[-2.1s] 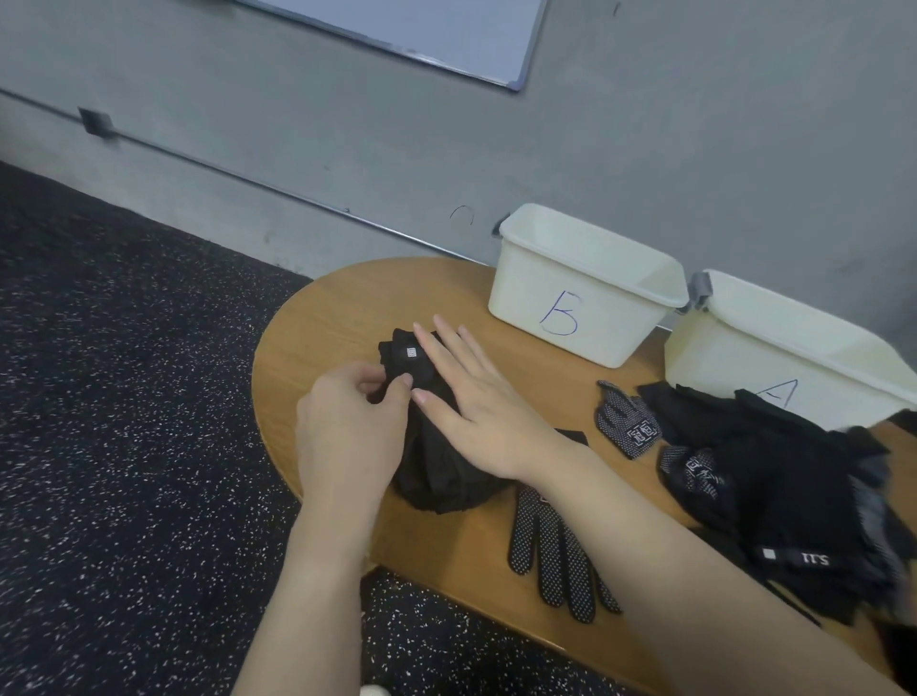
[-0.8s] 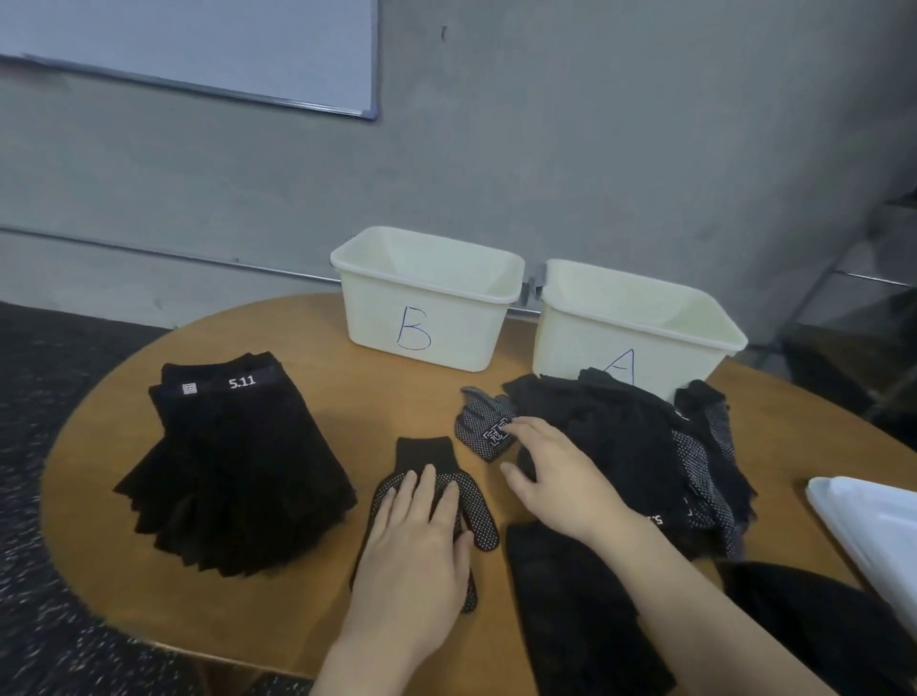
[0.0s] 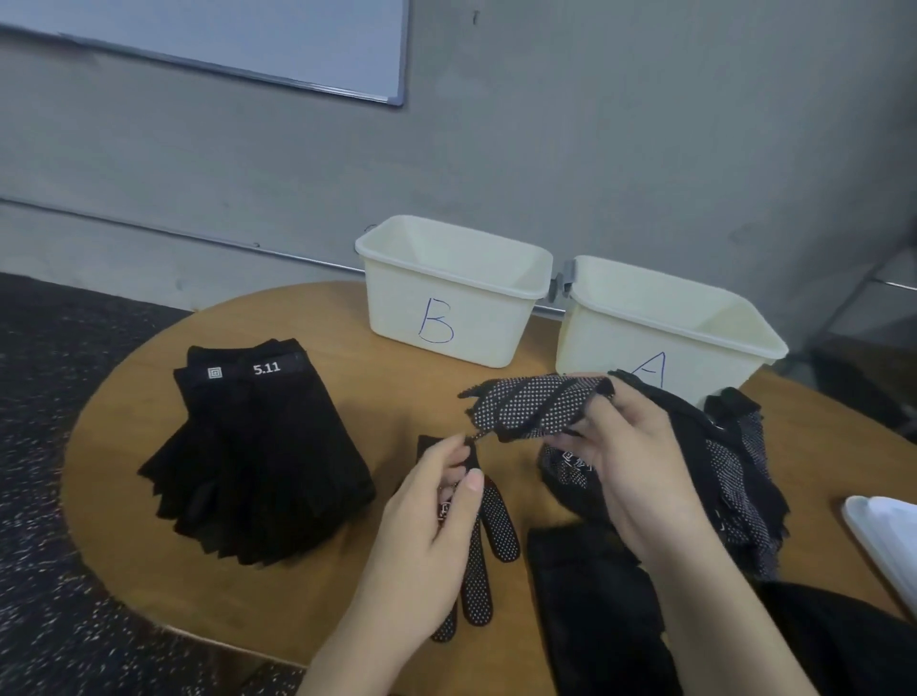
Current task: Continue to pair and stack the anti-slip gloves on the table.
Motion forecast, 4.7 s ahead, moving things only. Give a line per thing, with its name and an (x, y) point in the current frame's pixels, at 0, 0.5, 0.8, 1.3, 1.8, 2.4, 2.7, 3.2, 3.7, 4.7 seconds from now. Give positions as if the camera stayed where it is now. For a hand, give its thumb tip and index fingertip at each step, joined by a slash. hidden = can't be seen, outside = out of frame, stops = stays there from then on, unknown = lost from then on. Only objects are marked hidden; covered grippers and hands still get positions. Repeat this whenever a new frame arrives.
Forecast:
black dotted anti-slip glove: (537, 406) (534, 493) (553, 518) (539, 526) (511, 507) (545, 503) (563, 556) (550, 537) (599, 513) (466, 527)
left hand: (476, 468)/(473, 428) (521, 476)/(516, 464) (519, 485)/(534, 490) (518, 489)/(513, 506) (497, 473)/(506, 468) (480, 491)/(482, 478) (551, 507)/(539, 459) (481, 467)/(515, 489) (466, 457)/(498, 479) (426, 600)/(435, 610)
right hand: (573, 394)/(544, 392) (563, 462)/(525, 464) (566, 459)/(535, 469) (552, 489)/(546, 468) (503, 549)/(506, 486) (609, 471)/(571, 443) (603, 499)/(550, 491) (604, 470)/(588, 495) (661, 437)/(601, 445) (491, 432)/(525, 475)

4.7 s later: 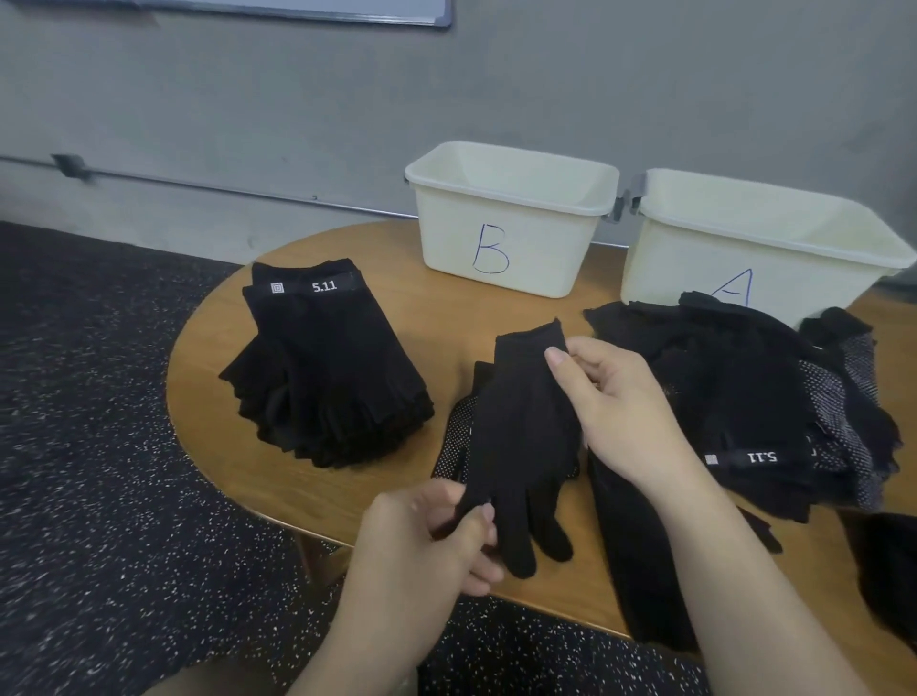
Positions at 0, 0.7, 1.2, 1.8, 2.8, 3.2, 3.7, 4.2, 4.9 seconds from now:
black dotted anti-slip glove: (464, 431) (464, 431) (464, 431) (464, 431) (565, 528) (562, 530) (537, 523) (542, 524) (550, 540)
black dotted anti-slip glove: (521, 438) (496, 441) (494, 444) (511, 446) (536, 487) (534, 485) (527, 480) (525, 480) (519, 500)
left hand: (483, 504)/(492, 513) (428, 462)/(429, 506) (438, 461)/(413, 507) (504, 460)/(503, 399) (504, 451)/(500, 396) (503, 455)/(498, 397) (501, 452)/(494, 394) (496, 447)/(494, 402) (481, 453)/(486, 425)
right hand: (547, 346)/(584, 392) (524, 372)/(535, 386) (517, 376)/(532, 386) (519, 397)/(533, 348) (576, 484)/(577, 471) (569, 545)/(573, 519) (562, 558)/(581, 566) (538, 539)/(561, 557) (514, 524)/(524, 440)

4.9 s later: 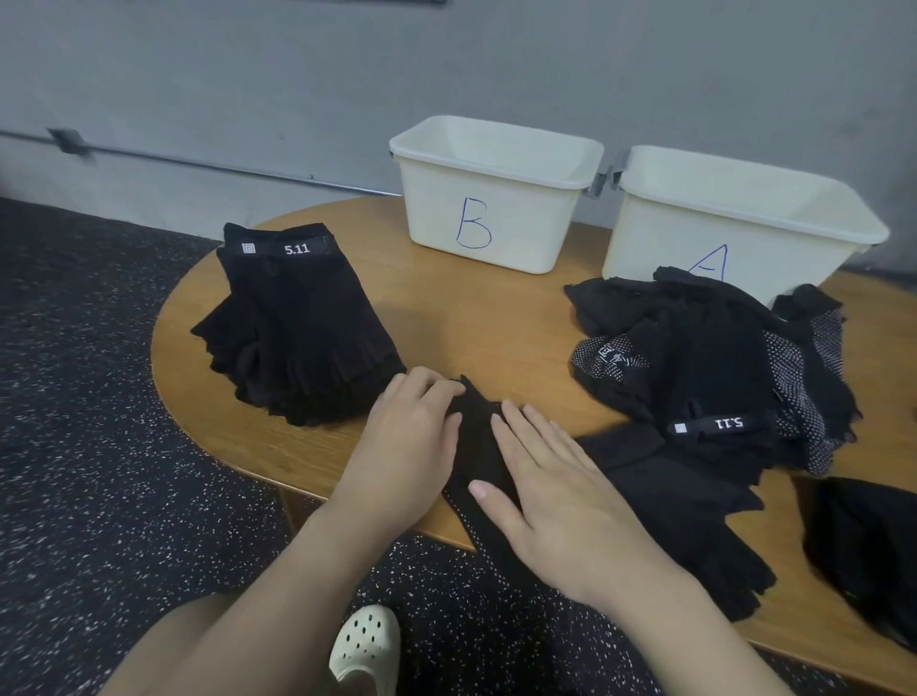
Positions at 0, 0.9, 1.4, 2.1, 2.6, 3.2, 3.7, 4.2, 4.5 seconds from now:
black dotted anti-slip glove: (484, 474) (480, 454) (494, 454) (513, 467) (496, 468) (486, 468) (493, 448) (765, 523) outside
black dotted anti-slip glove: (484, 459) (481, 442) (494, 443) (515, 461) (499, 462) (486, 463) (494, 443) (810, 522) outside
left hand: (452, 416)/(457, 390) (456, 380)/(443, 387) (479, 416)/(502, 378) (530, 515)/(520, 475) (491, 476)/(479, 396) (473, 445)/(452, 422) (476, 406)/(470, 413) (731, 459)/(724, 451) (907, 604)/outside
right hand: (473, 477)/(492, 403) (469, 495)/(497, 404) (466, 483)/(512, 395) (573, 487)/(531, 415) (509, 464)/(505, 400) (515, 432)/(495, 381) (525, 422)/(521, 428) (777, 517)/(748, 479) outside

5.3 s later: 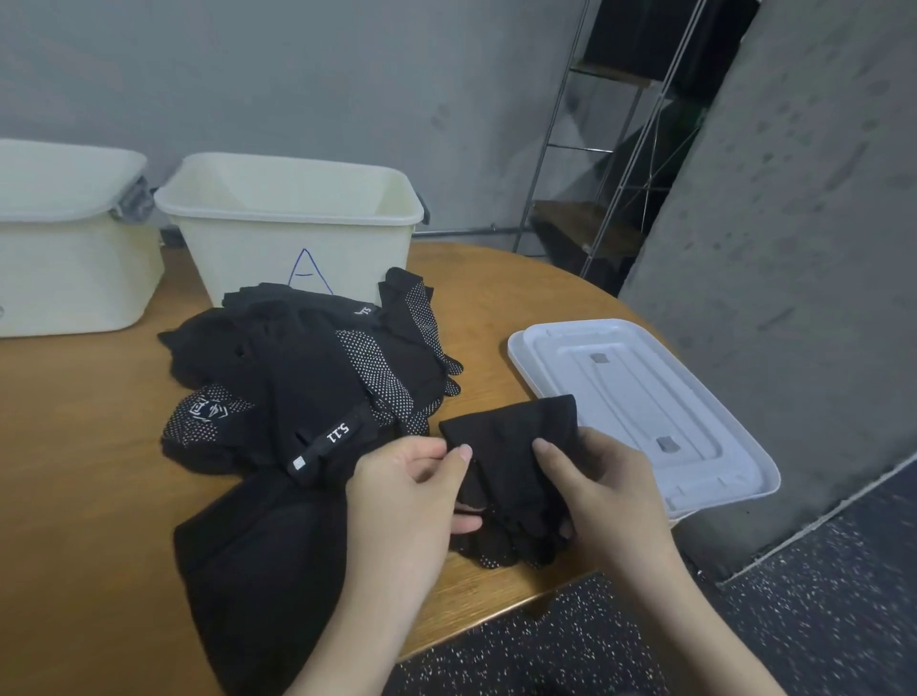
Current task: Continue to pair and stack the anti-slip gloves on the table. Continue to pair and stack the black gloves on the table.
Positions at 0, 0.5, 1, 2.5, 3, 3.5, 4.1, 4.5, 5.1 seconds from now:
black dotted anti-slip glove: (512, 462) (499, 484) (433, 510) stops
black fingerless glove: (265, 574) (265, 574) (299, 577) (84, 623) outside outside outside outside (55, 600)
black dotted anti-slip glove: (208, 422) (208, 422) (208, 422) (152, 397) (8, 263) outside outside outside outside
left hand: (464, 444)/(455, 436) (435, 485)/(441, 476) (292, 609)/(282, 566) (68, 630)/(97, 520) outside outside outside outside outside
right hand: (544, 441)/(534, 441) (523, 449)/(529, 405) (448, 480)/(456, 411) (188, 399)/(166, 367) (76, 270)/outside outside (59, 561)/outside (21, 574)/outside outside

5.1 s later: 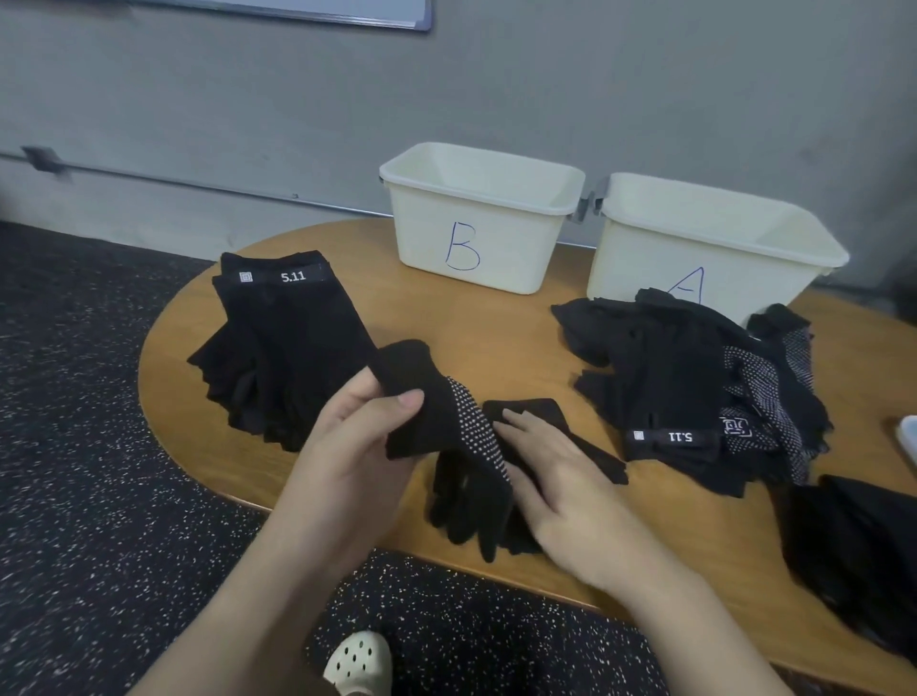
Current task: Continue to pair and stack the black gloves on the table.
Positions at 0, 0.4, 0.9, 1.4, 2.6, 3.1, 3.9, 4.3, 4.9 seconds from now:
black fingerless glove: (545, 459) (570, 489) (600, 486) stops
black dotted anti-slip glove: (451, 431) (442, 457) (441, 526) (445, 486) (450, 450) (456, 453) (456, 451) (455, 451) (465, 444)
left hand: (427, 399)/(441, 382) (413, 419)/(455, 391) (447, 440)/(452, 434) (423, 457)/(430, 448) (454, 465)/(460, 409) (448, 465)/(460, 412) (447, 464)/(459, 414) (448, 464)/(460, 417) (481, 452)/(474, 392)
right hand: (503, 460)/(491, 416) (539, 489)/(525, 434) (481, 464)/(485, 503) (464, 410)/(499, 449) (482, 500)/(476, 468) (495, 453)/(491, 474) (483, 443)/(478, 463) (473, 470)/(468, 451) (480, 495)/(493, 407)

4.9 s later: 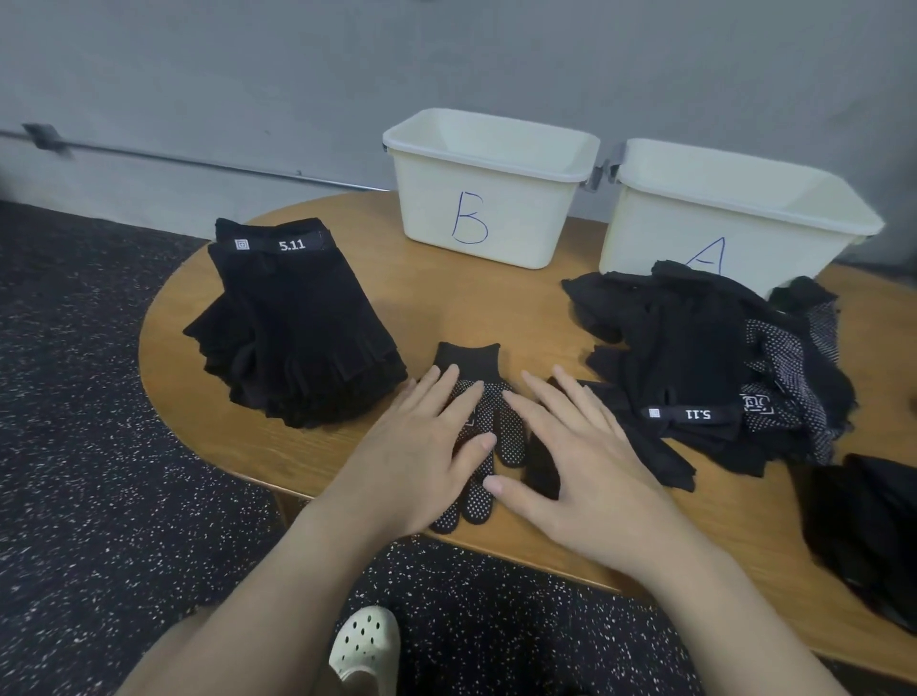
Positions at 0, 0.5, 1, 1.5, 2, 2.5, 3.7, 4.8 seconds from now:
black dotted anti-slip glove: (473, 419) (469, 399) stops
black dotted anti-slip glove: (785, 370) (785, 370) (785, 370) (801, 351) (833, 293) (563, 390) (493, 412) (525, 402)
left hand: (489, 428)/(481, 368) (575, 438)/(574, 382) (587, 496)/(572, 469) (608, 477)/(590, 449) (638, 445)/(638, 402) (527, 388)/(561, 385) (441, 353)/(486, 365) (450, 357)/(493, 425)
right hand: (488, 472)/(502, 382) (602, 408)/(599, 365) (732, 382)/(778, 339) (815, 365)/(806, 364) (914, 289)/(868, 295) (611, 349)/(573, 345) (534, 383)/(519, 397) (594, 298)/(579, 351)

